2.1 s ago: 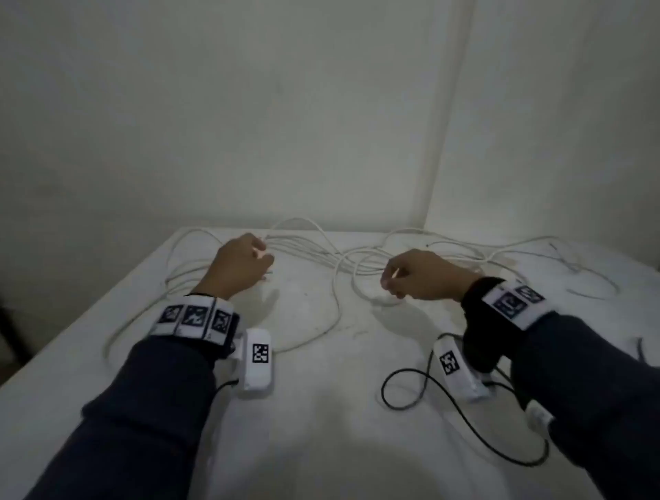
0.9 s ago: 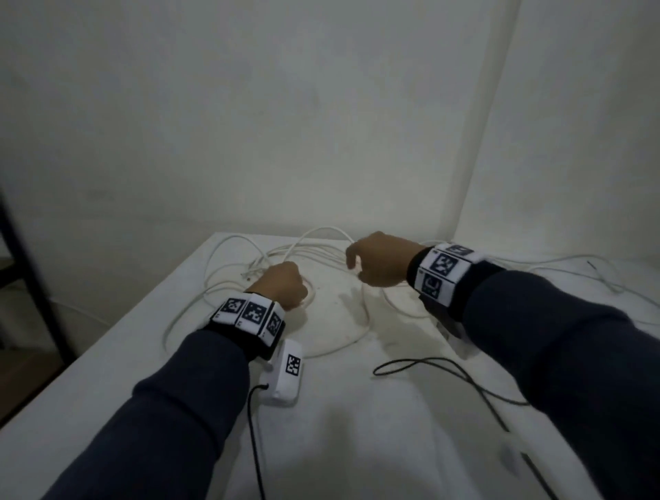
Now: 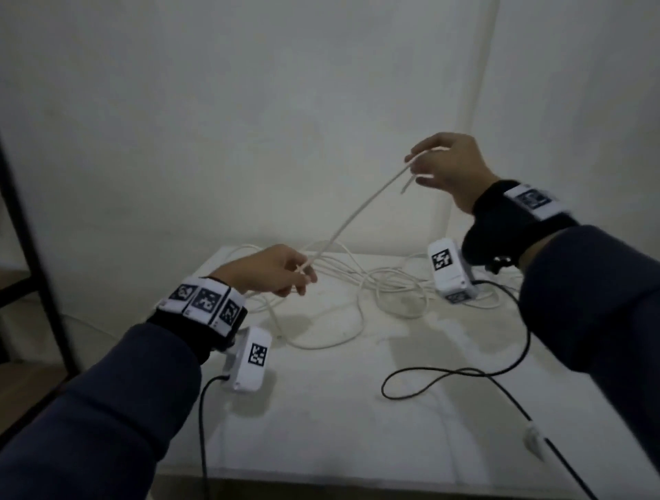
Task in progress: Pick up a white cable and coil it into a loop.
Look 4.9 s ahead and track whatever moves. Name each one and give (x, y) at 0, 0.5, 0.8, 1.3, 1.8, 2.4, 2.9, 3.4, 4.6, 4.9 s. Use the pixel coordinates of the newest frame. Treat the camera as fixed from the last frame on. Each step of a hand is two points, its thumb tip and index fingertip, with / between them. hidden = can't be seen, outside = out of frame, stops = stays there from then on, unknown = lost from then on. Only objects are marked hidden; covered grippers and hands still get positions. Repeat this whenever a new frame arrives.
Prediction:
white cable: (332, 239) (375, 260) (440, 268) (488, 302) (459, 392) (368, 198) (410, 250) (391, 357) (340, 334) (335, 320)
left hand: (310, 275)/(316, 281) (318, 242)/(315, 260) (398, 166)/(406, 147) (441, 237)/(428, 246) (454, 204)/(469, 201) (314, 260)/(300, 236) (350, 174)/(361, 171) (288, 245)/(254, 230) (450, 356)/(427, 368) (422, 345)/(407, 351)
right hand: (412, 161)/(413, 155) (496, 248)/(485, 255) (515, 377)/(500, 397) (574, 347)/(544, 325) (435, 294)/(443, 291) (418, 185)/(428, 175) (459, 182)/(459, 178) (582, 265)/(584, 259) (453, 319)/(459, 317) (433, 298)/(437, 299)

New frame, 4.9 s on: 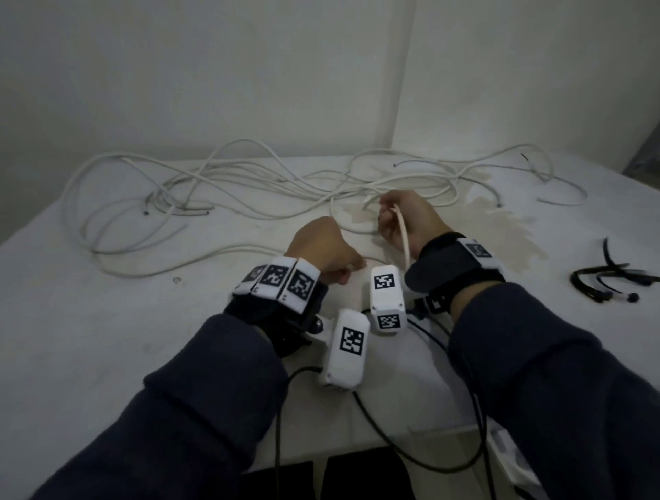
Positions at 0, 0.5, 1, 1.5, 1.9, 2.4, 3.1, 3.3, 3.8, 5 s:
white cable: (237, 248) (320, 215) (290, 208) (332, 239) (336, 177) (344, 82) (304, 96) (307, 119) (322, 173) (380, 110)
left hand: (367, 261)/(349, 271) (280, 207)/(278, 206) (358, 241)/(355, 239) (302, 212)/(291, 194) (295, 90)/(301, 70) outside (285, 53)/(301, 43) (294, 79)/(311, 72) (312, 143)/(326, 140) (335, 161)/(326, 172)
right hand: (380, 201)/(384, 201) (403, 184)/(406, 190) (387, 199)/(393, 205) (379, 206)/(380, 207) (384, 118)/(361, 101) outside (324, 41)/(320, 49) (314, 77)/(319, 84) (326, 147)/(333, 150) (460, 32)/(437, 38)

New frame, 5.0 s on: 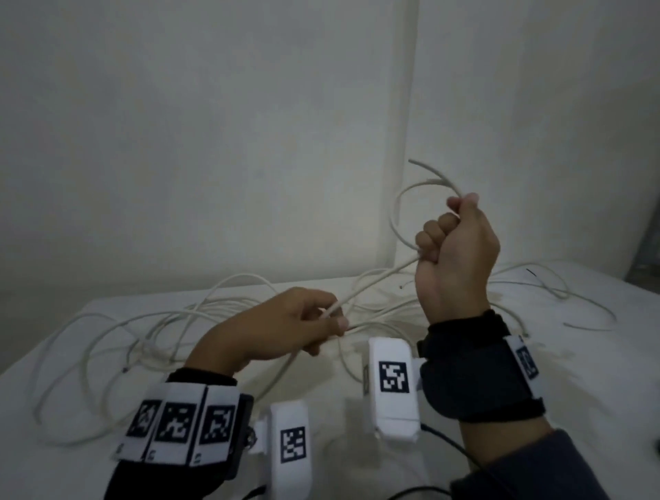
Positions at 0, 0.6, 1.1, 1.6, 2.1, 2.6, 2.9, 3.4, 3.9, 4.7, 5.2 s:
white cable: (397, 268) (341, 276) (327, 279) (331, 282) (320, 284) (324, 288) (319, 279) (294, 259) (331, 237) (348, 268) (312, 283)
left hand: (350, 321)/(342, 337) (295, 229)/(261, 216) (283, 241)/(283, 224) (320, 243)/(345, 241) (317, 242)/(324, 239) (326, 258)/(334, 257) (315, 240)/(321, 250) (279, 203)/(292, 217) (323, 231)/(307, 221) (287, 244)/(251, 239) (250, 233)/(261, 218)
right hand: (468, 195)/(447, 203) (372, 220)/(368, 239) (346, 231)/(353, 254) (340, 252)/(338, 230) (318, 254)/(340, 260) (345, 223)/(343, 248) (340, 210)/(335, 235) (320, 214)/(304, 227) (369, 197)/(361, 218) (380, 228)/(362, 244) (314, 241)/(321, 256)

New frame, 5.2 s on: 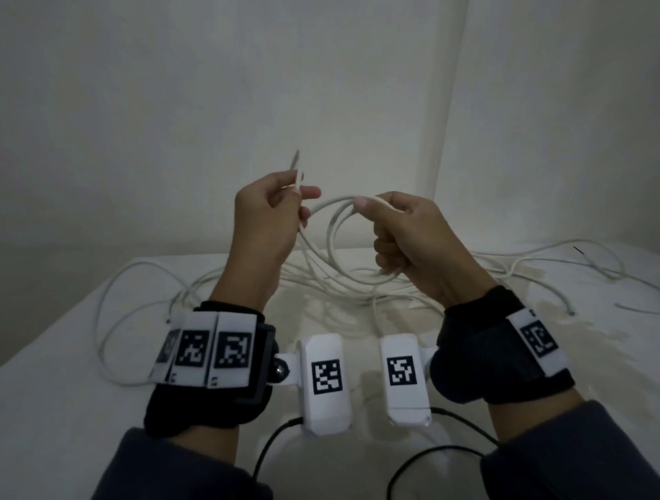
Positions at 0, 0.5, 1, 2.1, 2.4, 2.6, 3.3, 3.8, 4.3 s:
white cable: (353, 242) (360, 255) (370, 240) (354, 226) (391, 195) (420, 185) (382, 220) (412, 186) (435, 195)
left hand: (290, 189)/(301, 174) (318, 202)/(339, 190) (345, 192)/(376, 194) (337, 154)/(354, 169) (368, 182)/(388, 225) (407, 285)/(389, 308) (350, 179)/(334, 133) (308, 184)/(308, 170) (314, 200)/(320, 190)
right hand: (358, 197)/(364, 213) (344, 219)/(351, 250) (359, 184)/(381, 188) (379, 153)/(373, 192) (434, 142)/(428, 171) (470, 138)/(460, 166) (410, 164)/(413, 194) (472, 147)/(462, 167) (489, 158)/(481, 172)

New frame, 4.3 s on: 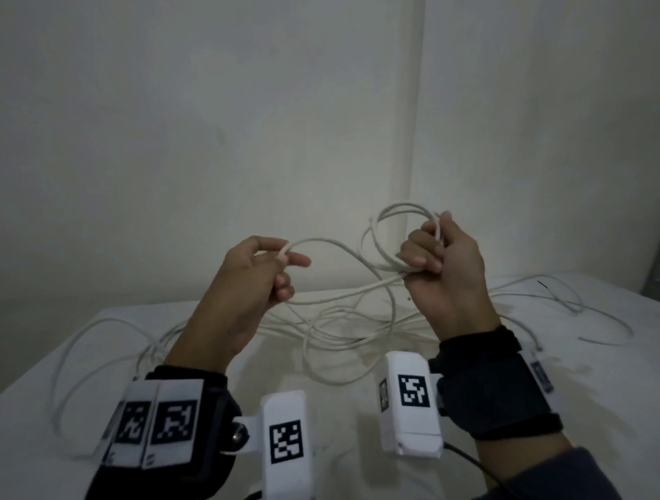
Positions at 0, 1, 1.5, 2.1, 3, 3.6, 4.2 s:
white cable: (394, 247) (348, 300) (311, 299) (305, 288) (318, 297) (310, 277) (374, 239)
left hand: (282, 254)/(287, 246) (335, 238)/(341, 244) (310, 240)/(319, 252) (289, 224)/(295, 220) (306, 235)/(310, 275) (295, 219)/(293, 249) (321, 246)/(348, 278)
right hand: (441, 212)/(433, 226) (338, 227)/(330, 261) (317, 241)/(337, 235) (331, 237)/(339, 250) (319, 245)/(297, 245) (332, 228)/(315, 261) (415, 196)/(401, 222)

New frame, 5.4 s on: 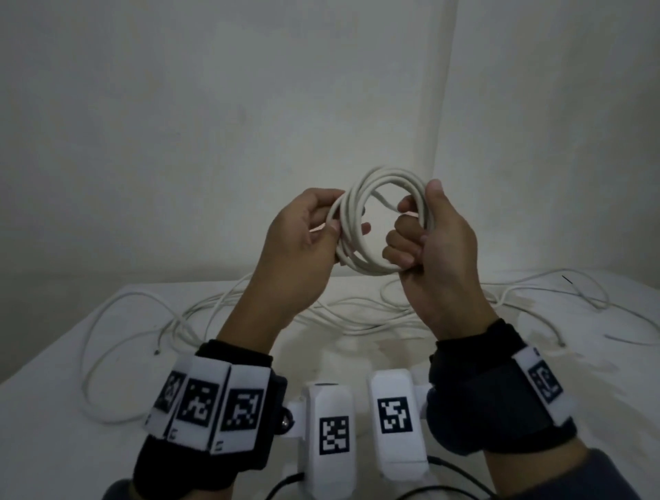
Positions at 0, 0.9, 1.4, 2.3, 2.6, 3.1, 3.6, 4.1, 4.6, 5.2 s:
white cable: (379, 221) (354, 235) (350, 242) (327, 264) (331, 270) (319, 244) (349, 249) (395, 205) (382, 212) (374, 215)
left hand: (336, 217)/(352, 199) (337, 205)/(342, 186) (341, 198)/(340, 178) (330, 206)/(329, 218) (348, 210)/(353, 200) (299, 176)/(321, 192) (317, 189)/(341, 206) (383, 265)/(394, 315) (341, 227)/(330, 198) (332, 228)/(327, 192)
right hand: (431, 180)/(405, 208) (398, 184)/(377, 182) (358, 193)/(352, 198) (345, 219)/(336, 218) (362, 228)/(363, 236) (353, 203)/(331, 210) (371, 189)/(360, 229) (449, 168)/(422, 193) (441, 180)/(407, 199) (428, 180)/(397, 204)

